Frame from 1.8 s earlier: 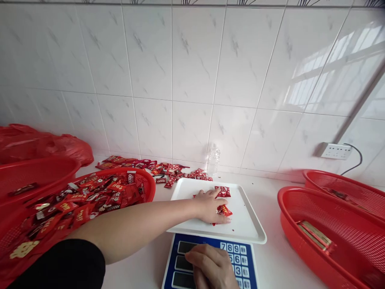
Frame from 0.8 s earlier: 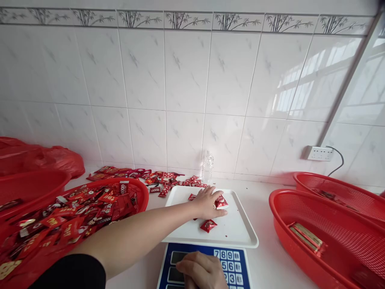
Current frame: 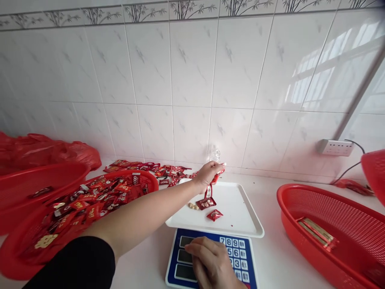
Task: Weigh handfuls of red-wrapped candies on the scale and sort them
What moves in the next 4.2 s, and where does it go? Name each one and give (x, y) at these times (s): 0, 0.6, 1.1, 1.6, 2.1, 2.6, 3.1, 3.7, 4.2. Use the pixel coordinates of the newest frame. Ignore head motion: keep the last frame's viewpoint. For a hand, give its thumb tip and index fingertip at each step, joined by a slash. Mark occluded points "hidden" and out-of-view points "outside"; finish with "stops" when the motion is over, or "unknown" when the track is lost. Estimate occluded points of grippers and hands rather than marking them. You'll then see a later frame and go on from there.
handful of red-wrapped candies: (210, 193) (205, 199) (211, 204) (213, 204) (213, 195) (199, 183) (200, 208) (212, 196) (218, 201)
left hand: (226, 167)/(220, 171) (211, 190)/(207, 188) (220, 220)/(219, 193) (216, 214)/(219, 202) (214, 197)/(221, 189) (201, 191)/(208, 182) (193, 220)/(208, 211) (212, 204)/(217, 194) (219, 216)/(223, 195)

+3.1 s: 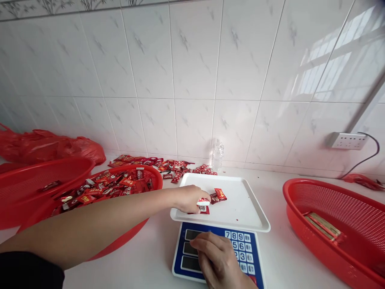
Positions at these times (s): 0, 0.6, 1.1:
handful of red-wrapped candies: (205, 201) (217, 190) (222, 195)
left hand: (198, 214)/(212, 205) (217, 198)/(221, 188) (224, 210)/(227, 189)

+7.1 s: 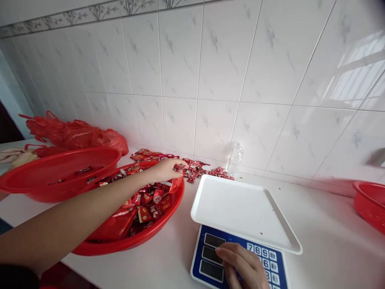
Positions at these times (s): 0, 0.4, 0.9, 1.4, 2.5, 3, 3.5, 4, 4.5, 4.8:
handful of red-wrapped candies: (179, 167) (219, 189) (223, 200) (223, 200) (228, 204) stops
left hand: (180, 175)/(188, 167) (221, 188)/(226, 175) (182, 182)/(182, 180) (164, 218)/(172, 207) (238, 217)/(230, 189) (249, 190)/(244, 173) (208, 214)/(212, 207) (210, 245)/(217, 245) (212, 249)/(218, 246) (215, 252)/(221, 249)
right hand: (230, 258)/(220, 255) (230, 259)/(219, 253) (231, 260)/(220, 255) (232, 259)/(220, 254) (233, 258)/(220, 253) (236, 261)/(221, 252) (254, 240)/(248, 222) (226, 200)/(217, 197) (211, 191)/(214, 185) (206, 179)/(209, 177)

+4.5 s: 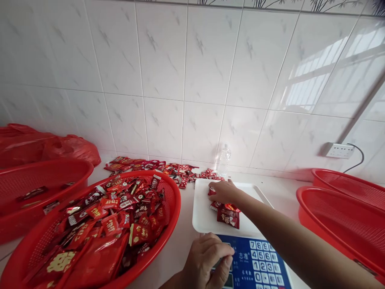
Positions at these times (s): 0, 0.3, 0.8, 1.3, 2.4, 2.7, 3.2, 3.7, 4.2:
handful of red-wrapped candies: (226, 210) (226, 210) (226, 210) (232, 207) (235, 203) (235, 206) (233, 200) (242, 206) (233, 200)
left hand: (227, 261)/(235, 256) (232, 264)/(238, 258) (231, 263)/(238, 257) (234, 264)/(240, 259) (236, 265)/(242, 262) (236, 266)/(243, 263) (236, 265)/(242, 262) stops
right hand: (209, 196)/(211, 189) (204, 184)/(205, 182) (224, 217)/(214, 197) (234, 215)/(230, 192) (222, 233)/(219, 222) (231, 221)/(228, 196) (228, 199)/(227, 195) (236, 191)/(235, 186) (228, 207)/(225, 192)

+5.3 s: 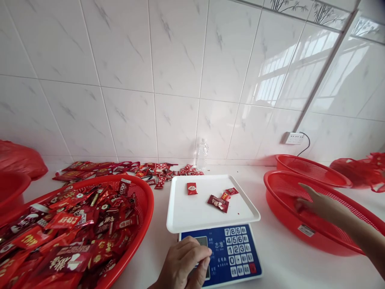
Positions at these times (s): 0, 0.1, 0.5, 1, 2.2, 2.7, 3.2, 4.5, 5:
handful of red-wrapped candies: (221, 201) (221, 201) (219, 204) (193, 192) (242, 177) (299, 185) hidden hidden hidden
right hand: (297, 194)/(295, 183) (292, 194)/(291, 181) (218, 202)/(219, 185) (185, 203)/(184, 193) (234, 175)/(237, 181) (286, 183)/(293, 192) (253, 191)/(252, 186) (232, 237)/(227, 231) (277, 196)/(260, 179)

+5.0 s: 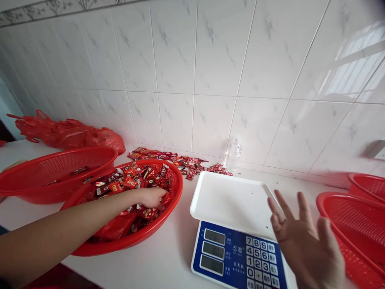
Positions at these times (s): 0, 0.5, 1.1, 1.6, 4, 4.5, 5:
handful of red-wrapped candies: (164, 197) (165, 184) (204, 171) (227, 204) stops
handful of red-wrapped candies: hidden hidden hidden hidden hidden (162, 199) (174, 169)
left hand: (163, 213)/(166, 207) (165, 193)/(165, 193) (205, 172)/(203, 168) (231, 196)/(230, 177) unknown
right hand: (324, 216)/(302, 190) (265, 257)/(254, 229) (272, 228)/(269, 218) (271, 228)/(268, 217) unknown

